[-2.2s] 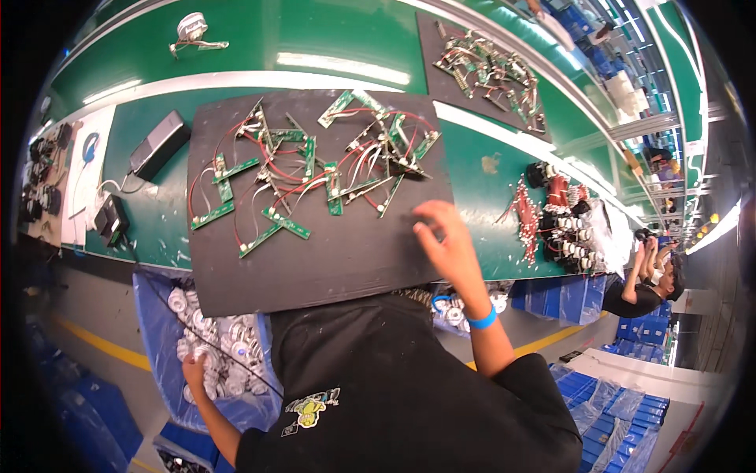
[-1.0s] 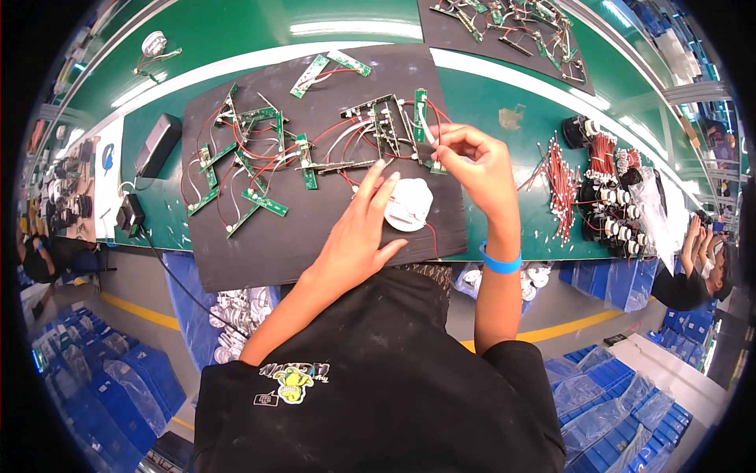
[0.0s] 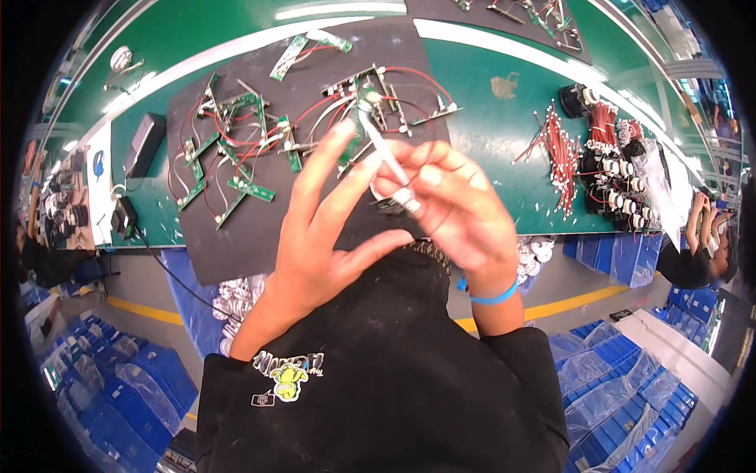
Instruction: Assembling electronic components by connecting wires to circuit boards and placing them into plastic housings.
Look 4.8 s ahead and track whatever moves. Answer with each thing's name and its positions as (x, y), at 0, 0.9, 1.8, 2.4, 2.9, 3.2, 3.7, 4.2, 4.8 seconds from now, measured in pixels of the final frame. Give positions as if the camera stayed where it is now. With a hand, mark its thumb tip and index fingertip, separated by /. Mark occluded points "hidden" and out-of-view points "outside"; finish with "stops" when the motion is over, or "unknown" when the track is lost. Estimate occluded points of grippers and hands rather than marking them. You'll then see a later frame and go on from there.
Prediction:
white round plastic housing: (395, 185) (395, 185) (407, 168) (414, 175) (417, 166) (409, 168) (384, 200) (362, 228) (361, 217)
wired green circuit board pair: (380, 148) (270, 227) (304, 201) (322, 209) (322, 213) (319, 216) (313, 210) (303, 211) (295, 213)
left hand: (401, 233)/(378, 155) (234, 230)/(266, 199) (280, 169)/(319, 153) (301, 180)/(325, 157) (303, 186)/(329, 162) (302, 190)/(327, 168) (300, 191)/(330, 180) (279, 184)/(303, 164) (266, 195)/(284, 167)
right hand: (432, 174)/(418, 159) (358, 150)/(352, 135) (334, 194)/(311, 177) (337, 192)/(330, 177) (335, 190)/(337, 183) (332, 189)/(335, 184) (342, 191)/(329, 176) (370, 256)/(403, 203) (401, 267)/(407, 258)

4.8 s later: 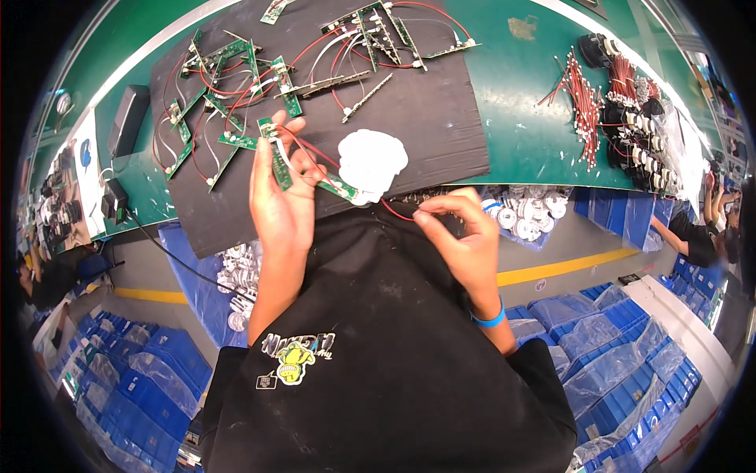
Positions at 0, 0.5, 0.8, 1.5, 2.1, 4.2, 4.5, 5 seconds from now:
white round plastic housing: (372, 163) (360, 111) (356, 114) (361, 114) (353, 121) hidden (104, 23) (104, 23)
wired green circuit board pair: (295, 162) (297, 154) (335, 151) (366, 168) (363, 177) hidden (106, 47) (106, 47)
white round plastic housing: hidden hidden hidden hidden hidden hidden (255, 303) (301, 198)
wired green circuit board pair: (278, 9) (278, 9) (278, 9) (278, 9) (278, 9) hidden (359, 109) (376, 102)
left hand: (261, 145)/(280, 114) (250, 132)/(276, 108) (301, 149)/(328, 113) (350, 151)/(362, 119) (352, 166)/(366, 132) (331, 274)/(313, 269) (244, 301)/(247, 295) (334, 226)/(296, 166)
right hand: (420, 219)/(428, 208) (433, 121)/(435, 98) (386, 117)/(375, 100) (377, 148)/(379, 132) (372, 152)/(381, 145) (432, 64)/(425, 56) (398, 125)/(395, 108) (428, 118)/(430, 95)

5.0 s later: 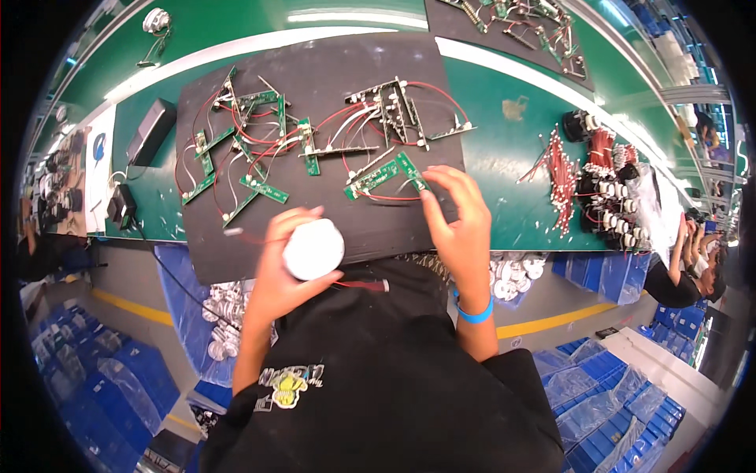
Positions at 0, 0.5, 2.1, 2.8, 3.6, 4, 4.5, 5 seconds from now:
white round plastic housing: (313, 250) (347, 208) (348, 192) stops
wired green circuit board pair: (387, 177) (424, 204) (241, 271) (292, 244) (310, 253) stops
left hand: (336, 277)/(311, 221) (372, 238)/(331, 169) (199, 278)/(225, 239) (254, 207)/(297, 193) (293, 219)/(314, 196) (301, 226)/(316, 201) (304, 229)/(318, 204) (305, 227)/(322, 206)
right hand: (428, 196)/(432, 176) (438, 208)/(440, 198) (306, 219)/(300, 201) (317, 235)/(300, 225) (329, 226)/(322, 210) (331, 221)/(328, 213) (332, 227)/(331, 219) (335, 228)/(332, 212)

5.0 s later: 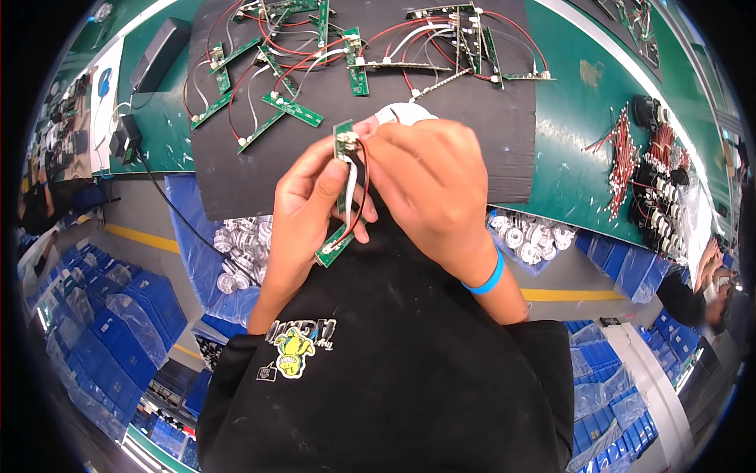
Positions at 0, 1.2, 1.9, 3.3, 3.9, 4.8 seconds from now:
white round plastic housing: (404, 116) (408, 145) (387, 119) (360, 115) hidden hidden
wired green circuit board pair: (344, 192) (341, 166) (350, 196) (318, 82) hidden hidden
left hand: (342, 158)/(364, 134) (308, 157)/(335, 123) (321, 154)/(348, 122) (326, 31)/outside unknown
right hand: (380, 163)/(381, 142) (479, 180)/(461, 156) (362, 158)/(354, 142) (489, 146)/(494, 131) (472, 159)/(466, 150) (504, 155)/(488, 146)

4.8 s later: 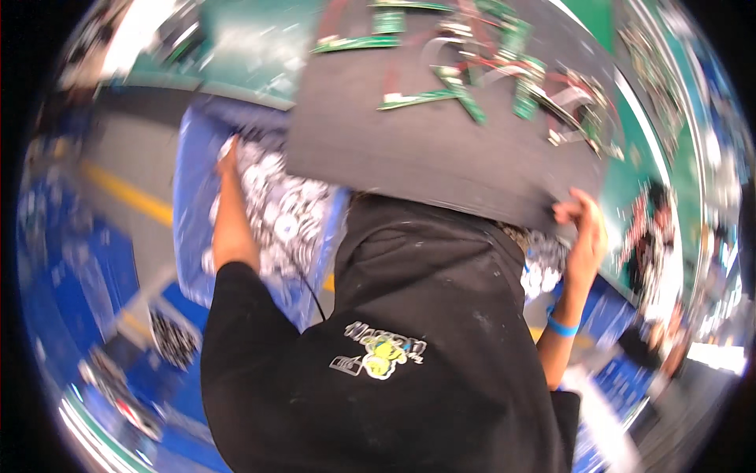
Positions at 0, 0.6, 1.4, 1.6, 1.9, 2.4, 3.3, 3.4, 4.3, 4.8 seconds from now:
white round plastic housing: (227, 149) (211, 184) (551, 201) (570, 194) (578, 199) (590, 186) (586, 182) (595, 182) (589, 179) (589, 179)
wired green circuit board pair: (439, 95) (402, 99) (623, 179) (614, 190) (615, 229) (632, 265) (530, 178) (538, 174) (567, 213) (555, 221)
left hand: (272, 135)/(258, 146) (212, 197)/(215, 186) (537, 240)/(544, 171) (562, 222)/(560, 161) (554, 217)/(584, 173) (552, 208)/(568, 146) (521, 187)/(526, 158) (529, 186)/(535, 158) (587, 185)/(591, 179) (575, 202)/(576, 192)
right hand: (594, 214)/(580, 201) (399, 112)/(411, 82) (632, 220)/(639, 197) (630, 227)/(636, 210) (629, 249)/(634, 232) (648, 304)/(655, 295) (615, 173)/(611, 165) (630, 179)/(632, 170) (593, 202)/(610, 195) (582, 211)/(603, 190)

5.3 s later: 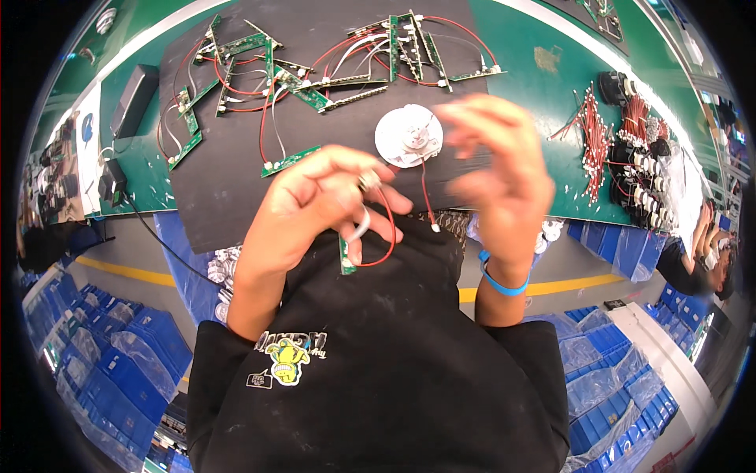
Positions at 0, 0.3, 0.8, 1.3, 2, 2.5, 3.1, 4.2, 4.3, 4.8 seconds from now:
white round plastic housing: (409, 135) (409, 135) (412, 135) (411, 133) (411, 133) (410, 144) outside hidden hidden hidden
wired green circuit board pair: (360, 222) (329, 190) (352, 199) (367, 199) (376, 212) (367, 163) hidden hidden hidden hidden
white round plastic housing: hidden hidden hidden hidden hidden hidden hidden hidden (216, 300) (257, 199)
wired green circuit board pair: (285, 122) (285, 122) (285, 122) (285, 122) (285, 122) (285, 122) (285, 122) (285, 122) (285, 122) (323, 126)
left hand: (347, 178)/(375, 167) (294, 128)/(345, 125) (316, 145)/(368, 138) (343, 151)/(387, 145) (360, 168)/(380, 154) (373, 142)/(382, 103) unknown
right hand: (451, 179)/(457, 128) (425, 230)/(444, 190) (418, 174)/(416, 160) (395, 181)/(400, 166) (387, 176)/(394, 165) (433, 172)/(449, 145) (435, 168)/(429, 159) (435, 134)/(433, 122) (394, 137)/(394, 124) (345, 131)/(347, 128)

